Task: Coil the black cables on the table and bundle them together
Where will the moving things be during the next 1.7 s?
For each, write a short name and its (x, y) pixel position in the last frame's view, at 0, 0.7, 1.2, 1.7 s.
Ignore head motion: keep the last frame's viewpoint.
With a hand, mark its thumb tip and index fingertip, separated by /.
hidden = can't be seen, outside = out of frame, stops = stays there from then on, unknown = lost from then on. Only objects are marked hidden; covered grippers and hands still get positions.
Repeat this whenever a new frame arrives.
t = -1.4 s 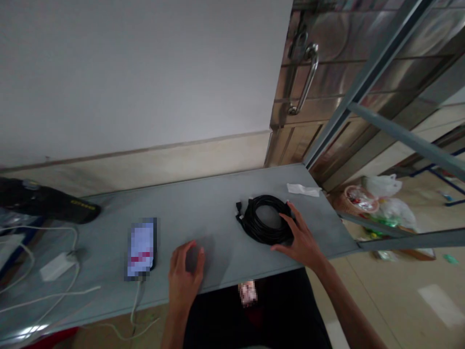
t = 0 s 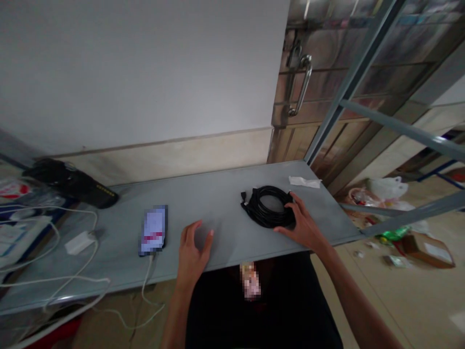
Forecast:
coiled black cable: (270, 207) (271, 206) (270, 197) (270, 200)
left hand: (211, 233)/(202, 224) (212, 233)/(204, 224) (229, 226)/(226, 214) (269, 219)/(262, 209)
right hand: (275, 228)/(285, 208) (256, 226)/(260, 208) (258, 215)/(260, 200) (271, 221)/(271, 207)

